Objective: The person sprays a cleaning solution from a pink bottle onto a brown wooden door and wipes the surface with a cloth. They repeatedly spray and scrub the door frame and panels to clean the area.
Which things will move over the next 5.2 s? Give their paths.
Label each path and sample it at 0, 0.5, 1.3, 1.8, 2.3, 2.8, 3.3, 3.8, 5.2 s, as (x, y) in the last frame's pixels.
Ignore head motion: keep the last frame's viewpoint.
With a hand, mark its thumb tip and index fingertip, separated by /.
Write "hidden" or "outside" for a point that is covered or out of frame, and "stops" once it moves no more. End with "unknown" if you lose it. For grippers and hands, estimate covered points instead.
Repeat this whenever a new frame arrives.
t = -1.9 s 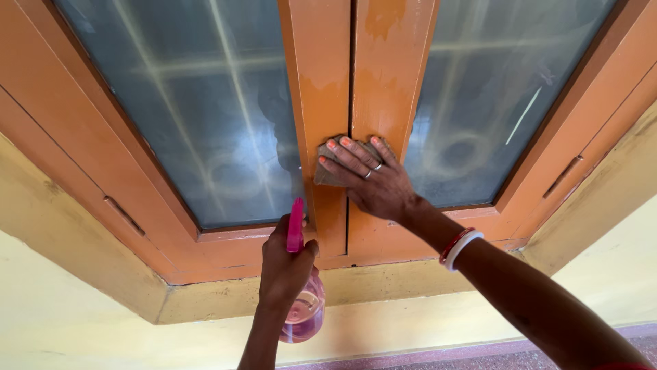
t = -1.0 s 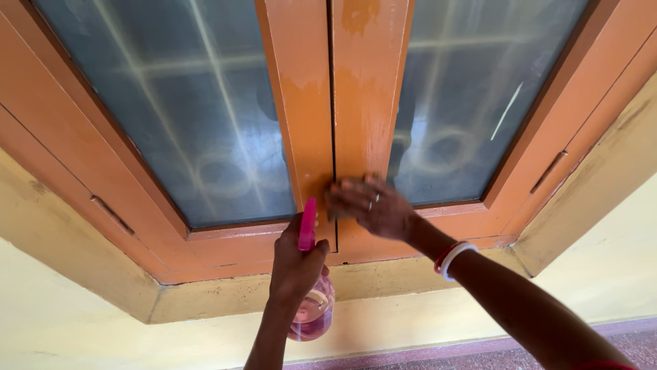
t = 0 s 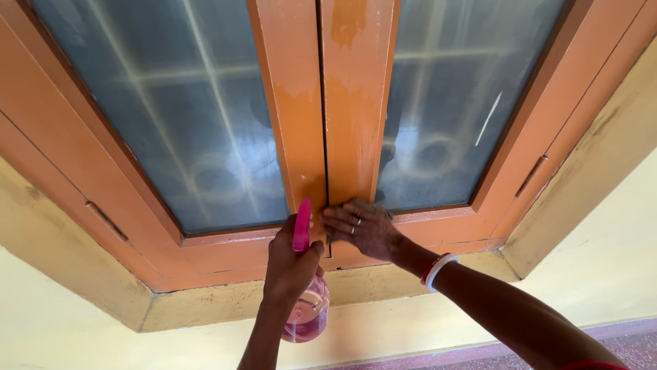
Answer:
pink spray bottle: (307, 288) (300, 287) (295, 255) (267, 99) outside outside outside outside outside
brown cleaning cloth: (347, 222) (332, 172) (333, 104) outside outside outside outside outside outside
left hand: (319, 243)/(311, 216) (312, 240)/(303, 213) (311, 205)/(305, 169) (303, 12)/outside outside outside outside outside outside
right hand: (350, 236)/(326, 226) (331, 190)/(305, 174) (346, 128)/(303, 101) outside outside outside outside outside outside

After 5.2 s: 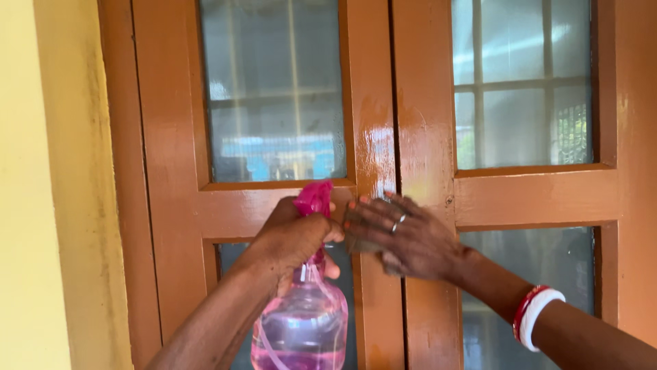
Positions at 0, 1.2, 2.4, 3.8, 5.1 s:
pink spray bottle: (305, 291) (320, 297) (355, 266) (326, 284) (330, 232)
brown cleaning cloth: (372, 226) (368, 193) (399, 167) (370, 141) (374, 89)
left hand: (340, 228)/(333, 211) (350, 233)/(350, 223) (385, 204)/(376, 182) (353, 216)/(349, 197) (353, 174)/(358, 170)
right hand: (380, 257)/(346, 224) (380, 222)/(347, 190) (410, 194)/(382, 160) (372, 169)/(351, 130) (378, 113)/(361, 71)

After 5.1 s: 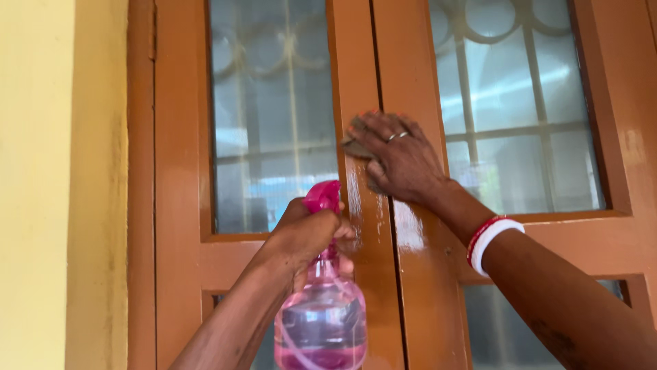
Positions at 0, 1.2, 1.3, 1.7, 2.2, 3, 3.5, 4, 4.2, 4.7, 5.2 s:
pink spray bottle: (321, 288) (312, 246) (312, 249) (328, 258) (340, 271) (339, 277) (321, 285) (312, 301) (311, 309) (328, 329) (328, 335)
brown cleaning cloth: (369, 142) (370, 155) (388, 131) (397, 146) (409, 160) (388, 218) (363, 163) (368, 184) (366, 182) (375, 262) (378, 248)
left hand: (343, 228)/(351, 223) (337, 182)/(337, 180) (338, 187)/(338, 182) (351, 202)/(361, 199) (365, 215)/(368, 199) (367, 220)/(367, 203) (355, 224)/(353, 208) (339, 236)/(344, 237) (342, 242)/(343, 240) (357, 265)/(356, 260) (361, 264)/(361, 254)
right hand: (374, 164)/(356, 127) (384, 175)/(361, 135) (392, 157)/(381, 114) (397, 172)/(395, 125) (404, 184)/(402, 138) (396, 244)/(367, 204) (360, 188)/(345, 148) (378, 208)/(344, 183) (370, 211)/(344, 170) (387, 291)/(351, 266) (387, 279)/(357, 253)

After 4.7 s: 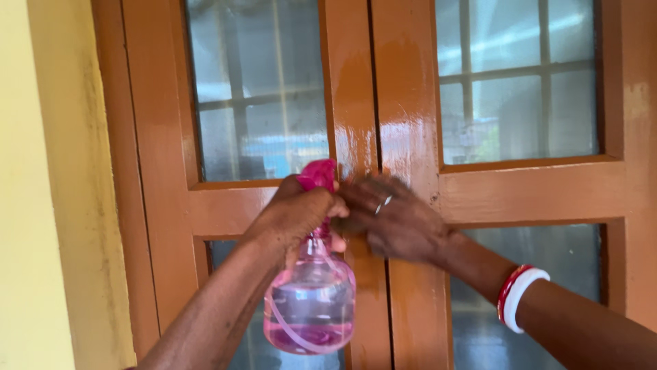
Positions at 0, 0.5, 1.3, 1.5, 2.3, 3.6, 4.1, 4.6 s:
pink spray bottle: (312, 267) (312, 271) (317, 280) (322, 283) (299, 313) (323, 325) (309, 343) (307, 350)
brown cleaning cloth: (362, 208) (366, 194) (390, 259) (383, 202) (360, 203) (396, 254) (365, 285) (360, 202)
left hand: (341, 207)/(341, 204) (344, 205)/(346, 197) (350, 211)/(347, 192) (354, 217)/(350, 205) (332, 244)/(332, 233) (357, 254)/(355, 236) (342, 272)/(337, 250) (340, 280)/(336, 256)
right hand: (374, 236)/(338, 212) (373, 224)/(344, 199) (403, 286)/(362, 267) (401, 232)/(363, 206) (372, 230)/(338, 202) (402, 285)/(373, 250) (366, 317)/(335, 301) (368, 240)/(341, 196)

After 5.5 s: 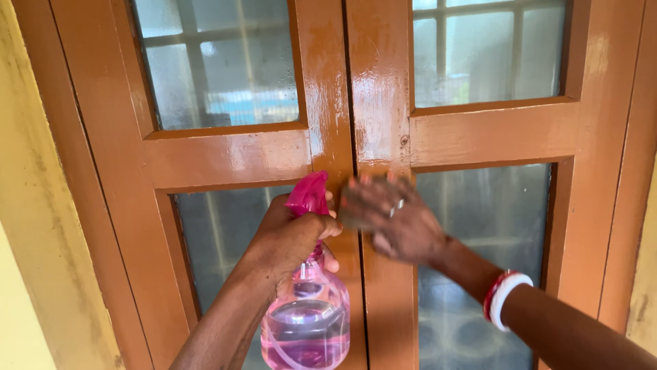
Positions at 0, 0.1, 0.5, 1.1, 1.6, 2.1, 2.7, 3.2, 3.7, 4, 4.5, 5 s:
pink spray bottle: (307, 284) (307, 284) (311, 278) (292, 283) (305, 283) (305, 281) (286, 292) (291, 299) (299, 287) (307, 288) (290, 283) (296, 313)
brown cleaning cloth: (366, 206) (367, 246) (365, 156) (342, 224) (367, 198) (361, 153) (333, 149) (347, 240) (371, 167) (363, 251) (330, 155) (339, 240)
left hand: (334, 222)/(331, 207) (334, 222)/(335, 204) (340, 215)/(336, 189) (318, 219)/(311, 198) (330, 220)/(324, 200) (331, 221)/(331, 200) (310, 230)/(305, 205) (319, 239)/(311, 213) (325, 231)/(326, 213) (335, 231)/(332, 211) (313, 224)/(312, 202) (317, 254)/(317, 230)
right hand: (376, 236)/(345, 202) (375, 272)/(343, 250) (375, 186)/(345, 149) (344, 243)/(320, 232) (377, 231)/(344, 202) (367, 189)/(341, 149) (342, 180)/(318, 135) (352, 264)/(319, 243) (375, 203)/(358, 156) (368, 277)/(340, 247) (334, 187)/(306, 140) (342, 257)/(322, 244)

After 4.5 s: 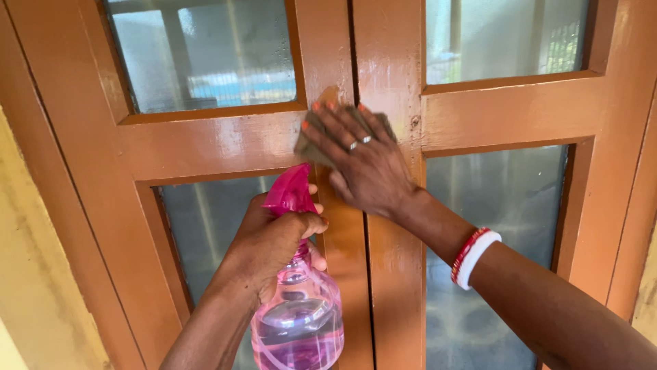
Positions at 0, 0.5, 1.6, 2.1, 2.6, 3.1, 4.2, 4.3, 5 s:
pink spray bottle: (296, 281) (303, 312) (319, 335) (319, 326) (315, 330) (316, 344) (334, 339) (334, 334) (329, 331)
brown cleaning cloth: (334, 138) (344, 230) (383, 179) (374, 200) (363, 275) (350, 220) (391, 275) (395, 221) (376, 240)
left hand: (319, 216)/(316, 190) (325, 249)/(322, 221) (344, 274)/(340, 242) (347, 264)/(337, 228) (338, 267)/(333, 237) (336, 280)/(330, 244) (356, 278)/(348, 245) (359, 270)/(348, 241) (352, 276)/(345, 239)
right hand: (338, 174)/(306, 122) (347, 248)/(326, 234) (387, 206)/(370, 161) (384, 228)/(353, 192) (354, 307)/(333, 288) (352, 248)/(328, 213) (404, 288)/(368, 271) (400, 247)/(376, 218) (380, 264)/(356, 235)

